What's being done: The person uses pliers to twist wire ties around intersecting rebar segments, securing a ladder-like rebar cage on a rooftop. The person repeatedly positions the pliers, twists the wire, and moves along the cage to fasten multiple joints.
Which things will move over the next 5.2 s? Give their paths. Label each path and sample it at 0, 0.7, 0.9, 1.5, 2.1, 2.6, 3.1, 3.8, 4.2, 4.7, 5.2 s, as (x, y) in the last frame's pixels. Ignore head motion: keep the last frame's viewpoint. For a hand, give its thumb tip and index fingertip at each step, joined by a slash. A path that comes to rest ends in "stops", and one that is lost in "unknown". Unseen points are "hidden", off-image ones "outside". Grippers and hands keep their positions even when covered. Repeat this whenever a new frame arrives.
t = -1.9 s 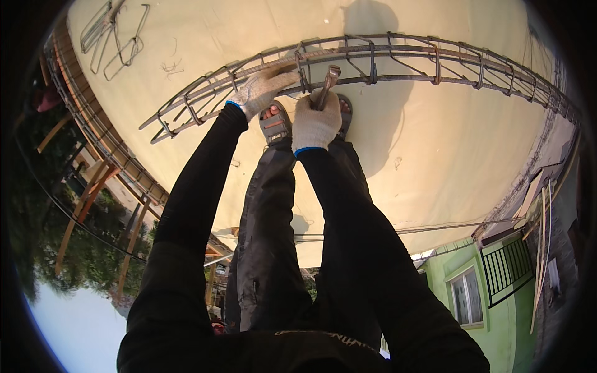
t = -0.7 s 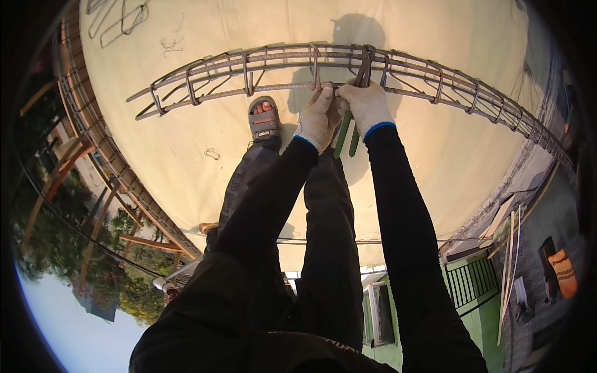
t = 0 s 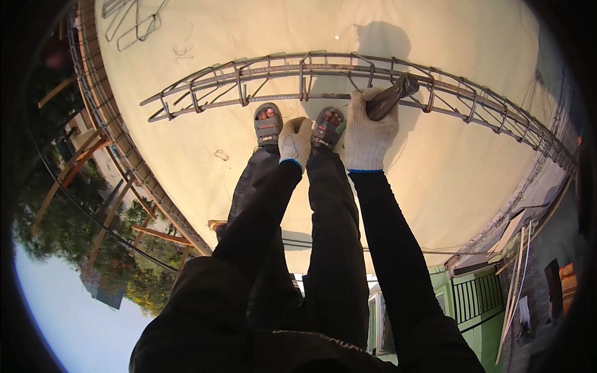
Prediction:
green-handled pliers: (382, 103) (345, 174) (319, 166) (259, 152) (229, 148) (253, 139) (256, 154) (243, 154) (263, 136) (256, 148) (265, 130)
left hand: (310, 118)/(307, 119) (331, 121)/(336, 132) (294, 111)/(309, 124) (247, 136)/(262, 139) (212, 131)/(219, 126) (264, 188)/(242, 173) (244, 196)/(266, 181) (240, 188)/(265, 178) (264, 166)/(270, 166) (261, 183)/(268, 178) (273, 172)/(276, 167)
right hand: (360, 97)/(368, 98) (347, 201)/(332, 186) (312, 185)/(304, 167) (250, 167)/(242, 147) (225, 159)/(216, 139) (249, 152)/(248, 140) (242, 151)/(258, 146) (233, 125)/(237, 138) (253, 129)/(267, 132) (246, 122)/(251, 132) (249, 124)/(258, 126)

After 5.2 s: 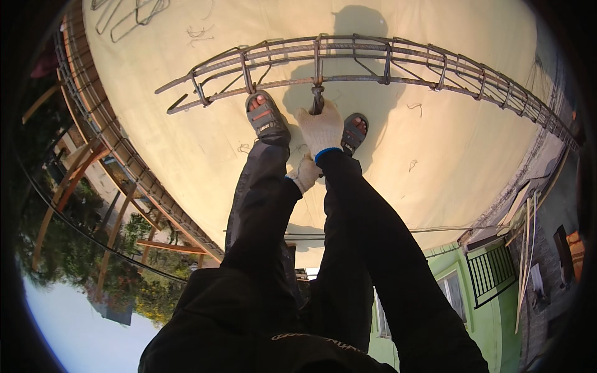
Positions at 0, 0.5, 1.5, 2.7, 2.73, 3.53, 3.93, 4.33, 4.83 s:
green-handled pliers: (316, 117) (312, 117) (296, 113) (295, 115) (296, 115) (299, 130) (284, 131) (291, 132) (296, 134)
left hand: (327, 162)/(328, 157) (313, 156)/(315, 145) (291, 127)/(283, 124) (279, 134)/(285, 129) (277, 132)/(288, 127) (308, 167)/(287, 161) (271, 154)/(278, 151) (289, 162)/(283, 158) (303, 155)/(306, 155)
right hand: (301, 111)/(310, 112) (297, 110)/(300, 113) (286, 108)/(290, 112) (286, 100)/(282, 110) (288, 101)/(284, 111) (295, 105)/(285, 120) (301, 98)/(272, 91) (306, 97)/(277, 93) (300, 91)/(288, 103)

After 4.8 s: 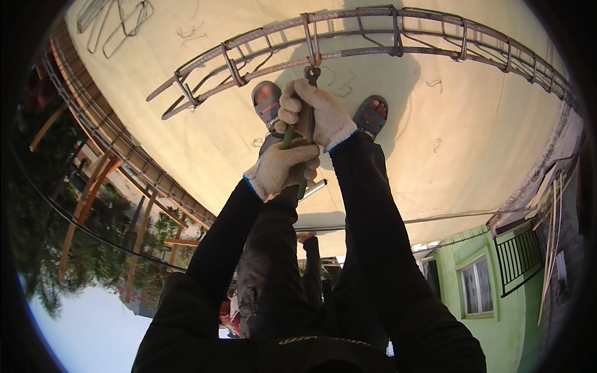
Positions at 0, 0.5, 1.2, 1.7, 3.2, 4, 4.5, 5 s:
green-handled pliers: (302, 126) (309, 116) (307, 103) (253, 113) (260, 172) (275, 177) (276, 183) (311, 143)
short piece of tie wire: hidden hidden hidden (290, 61) (315, 102) (353, 54) (342, 41) (354, 71)
left hand: (313, 149)/(317, 149) (321, 159)/(300, 147) (304, 147)/(304, 134) (232, 114)/(269, 114) (284, 249)/(284, 231) (301, 235)/(305, 221) (304, 232)/(306, 216) (312, 117)/(321, 116)
right hand: (301, 77)/(288, 92) (289, 86)/(297, 100) (289, 98)/(300, 92) (271, 77)/(282, 88) (319, 96)/(323, 105) (358, 52)/(358, 57) (348, 40)/(352, 42) (367, 80)/(366, 89)

